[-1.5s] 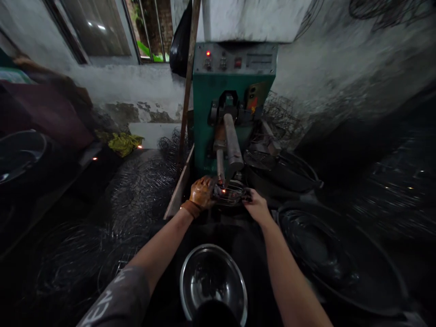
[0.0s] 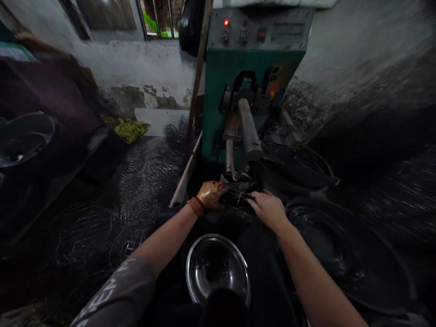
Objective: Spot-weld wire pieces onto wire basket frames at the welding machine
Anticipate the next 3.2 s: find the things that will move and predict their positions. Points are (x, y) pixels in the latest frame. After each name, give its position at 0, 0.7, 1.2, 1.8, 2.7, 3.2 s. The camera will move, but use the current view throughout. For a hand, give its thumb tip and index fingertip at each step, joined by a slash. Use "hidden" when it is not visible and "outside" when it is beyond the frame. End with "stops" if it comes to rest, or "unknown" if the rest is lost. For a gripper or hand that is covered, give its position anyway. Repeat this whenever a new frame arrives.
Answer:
round wire basket frame: (237, 194) (238, 209) (241, 202) (244, 210) (241, 208) (235, 192)
left hand: (228, 208)/(229, 188) (227, 213)/(231, 199) (223, 208)/(219, 173) (235, 217)/(238, 195) (231, 213)/(231, 198) (226, 201)/(223, 189)
right hand: (248, 199)/(248, 199) (250, 209)/(245, 205) (271, 210)/(266, 204) (259, 214)/(255, 208) (255, 209)/(251, 204) (247, 192)/(243, 190)

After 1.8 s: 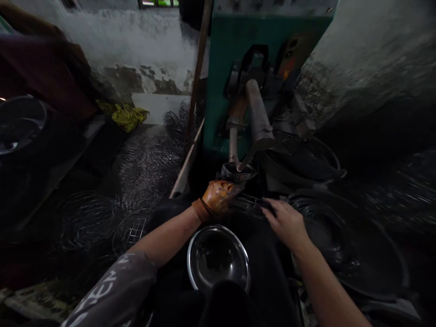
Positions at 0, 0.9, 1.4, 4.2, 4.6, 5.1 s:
round wire basket frame: (248, 203) (244, 200) (239, 184) (226, 174) (228, 174) (246, 176)
left hand: (238, 209)/(242, 187) (233, 206)/(234, 190) (228, 193)/(226, 180) (214, 181)/(212, 163) unknown
right hand: (264, 207)/(259, 201) (260, 202)/(255, 197) (252, 185)/(248, 182) (247, 173)/(241, 169) (248, 174)/(241, 170) (268, 184)/(260, 175)

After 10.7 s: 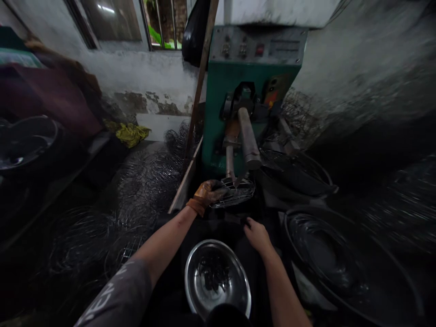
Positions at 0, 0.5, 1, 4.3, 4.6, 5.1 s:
round wire basket frame: (232, 193) (232, 196) (230, 197) hidden (224, 191) (223, 188)
right hand: (246, 226)/(242, 219) (246, 224)/(242, 220) (246, 225)/(243, 219) outside outside (232, 213)/(231, 215)

